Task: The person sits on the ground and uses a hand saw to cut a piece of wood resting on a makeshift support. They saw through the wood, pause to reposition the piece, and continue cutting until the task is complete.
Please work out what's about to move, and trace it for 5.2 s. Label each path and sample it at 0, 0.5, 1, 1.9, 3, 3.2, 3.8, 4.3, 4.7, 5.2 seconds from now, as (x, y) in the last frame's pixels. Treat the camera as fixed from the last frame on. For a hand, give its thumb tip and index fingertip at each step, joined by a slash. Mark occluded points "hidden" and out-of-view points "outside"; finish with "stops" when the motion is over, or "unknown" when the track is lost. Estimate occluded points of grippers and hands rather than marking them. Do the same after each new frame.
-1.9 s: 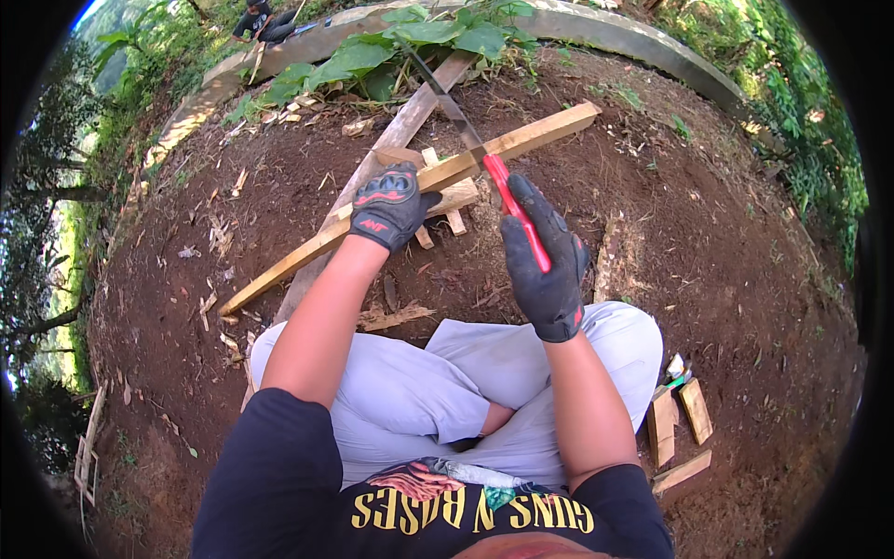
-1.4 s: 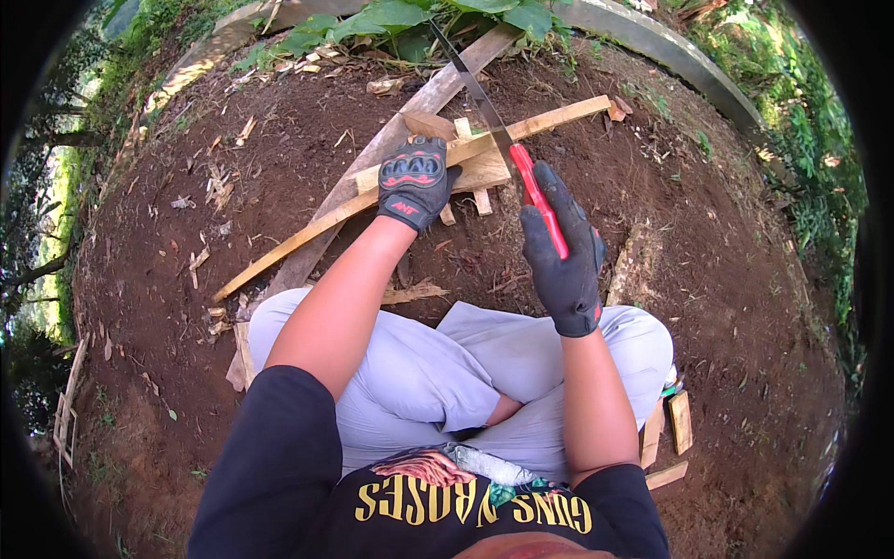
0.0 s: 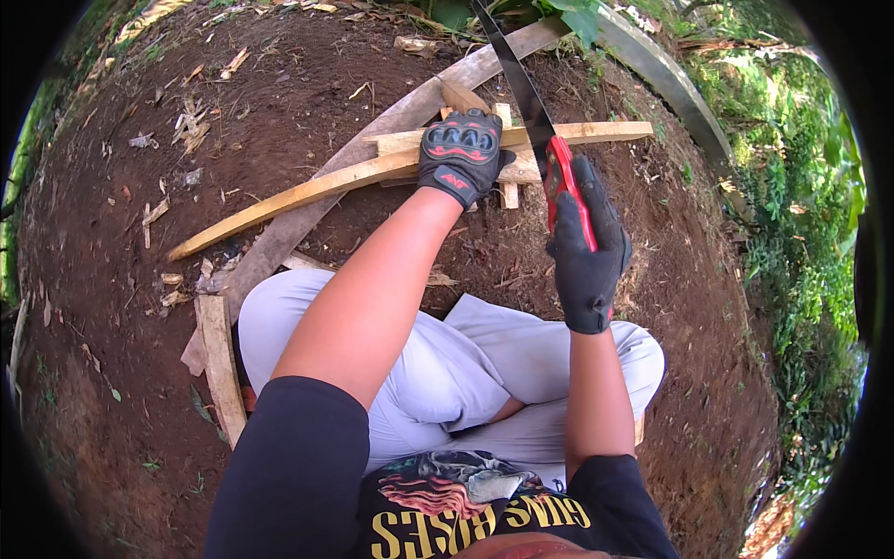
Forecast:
red-handled hand saw: (543, 133) (550, 162) (558, 209) (559, 223) (553, 154) (535, 106) (552, 186) (543, 159) (552, 168) (568, 263)
left hand: (507, 156)/(490, 132) (506, 156)/(490, 129) (505, 154)/(488, 129) (507, 155)/(490, 129) (503, 152)/(488, 130) (506, 154)/(491, 131) (505, 154)/(488, 129) (503, 152)/(485, 127) (505, 142)/(482, 115) (502, 141)/(478, 116)
right hand: (564, 199)/(576, 167) (571, 244)/(586, 210) (572, 300)/(590, 265) (576, 314)/(595, 278) (573, 212)/(588, 177) (551, 139)/(562, 114) (568, 269)/(584, 233) (557, 235)/(573, 199) (569, 252)/(587, 216) (579, 363)/(599, 327)

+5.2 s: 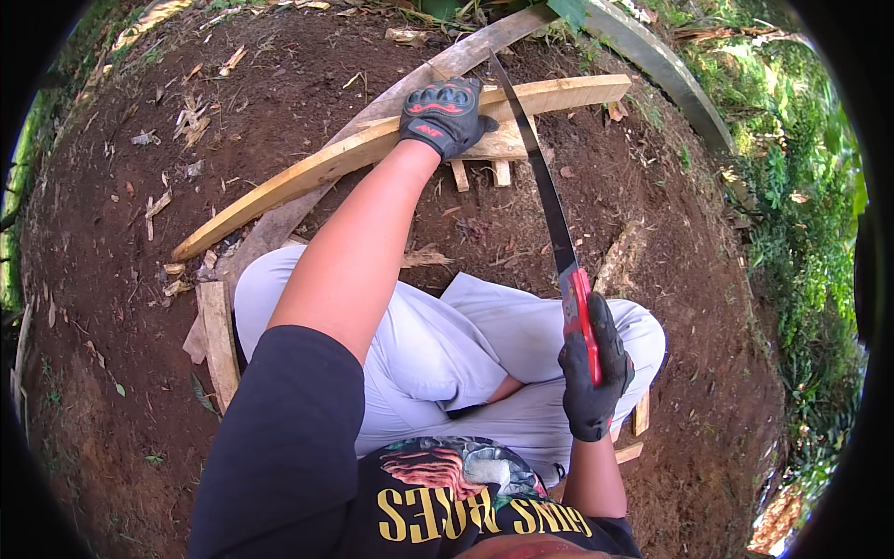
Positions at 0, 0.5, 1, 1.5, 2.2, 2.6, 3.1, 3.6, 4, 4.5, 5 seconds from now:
red-handled hand saw: (559, 235) (525, 60) (498, 51) (506, 56) (527, 143) (553, 259) (573, 200) (574, 247) (533, 146) (552, 192) (550, 173)
long light wooden plank: (394, 137) (390, 139) (388, 141) (389, 142) (393, 132) (390, 130) (388, 137) (394, 138) (396, 140) (392, 141) (401, 156)
left hand: (491, 123)/(467, 100) (496, 125)/(472, 97) (493, 124)/(471, 99) (493, 124)/(473, 100) (492, 125)/(469, 103) (494, 122)/(467, 99) (496, 130)/(476, 101) (493, 130)/(479, 103) (493, 133)/(478, 111) (491, 133)/(476, 112) (486, 164)/(476, 111)
right hand: (574, 336)/(593, 299) (548, 114)/(564, 77) (520, 92)/(533, 61) (523, 107)/(538, 75) (539, 224)/(557, 187) (564, 367)/(591, 327) (600, 298)/(624, 250) (595, 350)/(616, 302) (550, 217)/(567, 174) (573, 291)/(591, 248) (576, 254)/(593, 210)

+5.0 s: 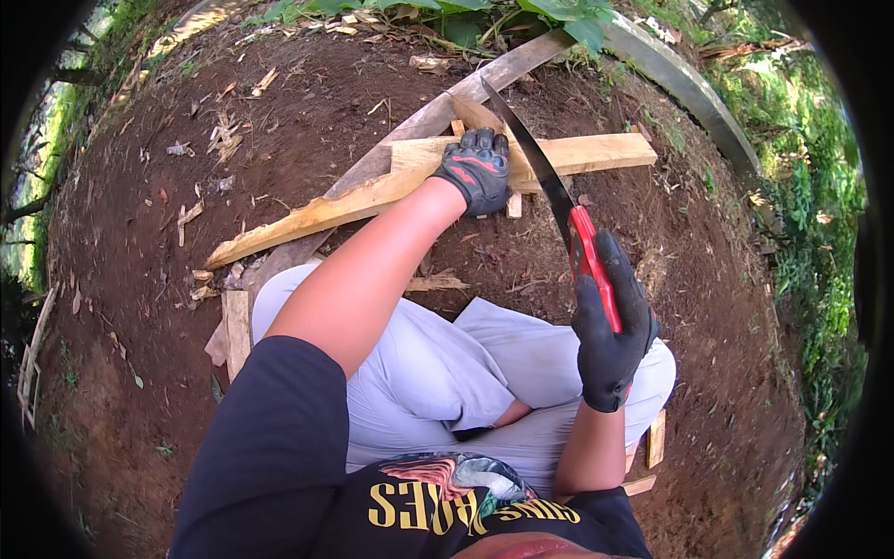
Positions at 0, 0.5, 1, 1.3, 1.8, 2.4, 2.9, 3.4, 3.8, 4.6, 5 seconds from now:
red-handled hand saw: (562, 201) (572, 160) (538, 161) (544, 183) (545, 189) (551, 188) (535, 157) (545, 191) (543, 185) (558, 236) (521, 128)
left hand: (507, 191)/(498, 139) (505, 186)/(495, 138) (516, 191)/(489, 130) (519, 192)/(494, 135) (492, 170)/(494, 130) (489, 172)/(491, 138) (495, 175)/(499, 139) stops
right hand: (584, 283)/(604, 239) (579, 237)/(599, 199) (552, 232)/(566, 196) (560, 256)/(572, 223) (568, 271)/(584, 234) (580, 259)/(594, 217) (558, 225)/(569, 191) (572, 264)/(589, 228) (564, 262)/(580, 228) (576, 320)/(597, 283) (543, 176)/(551, 144)

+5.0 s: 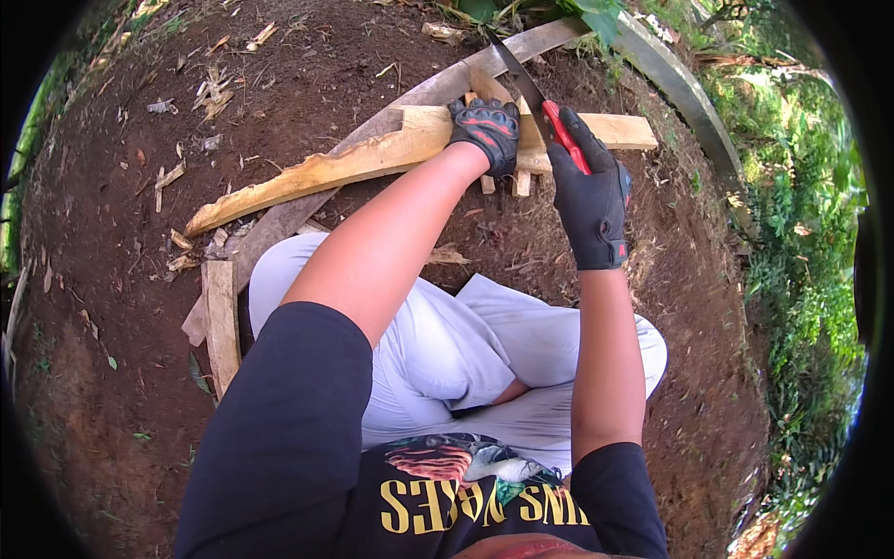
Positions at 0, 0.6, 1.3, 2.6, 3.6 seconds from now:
red-handled hand saw: (539, 108) (561, 179) (561, 215) (568, 234) (562, 157)
right hand: (558, 157)/(566, 127) (583, 255)/(601, 215) (571, 293)/(586, 257) (577, 319)/(592, 289) (583, 225)/(596, 190)

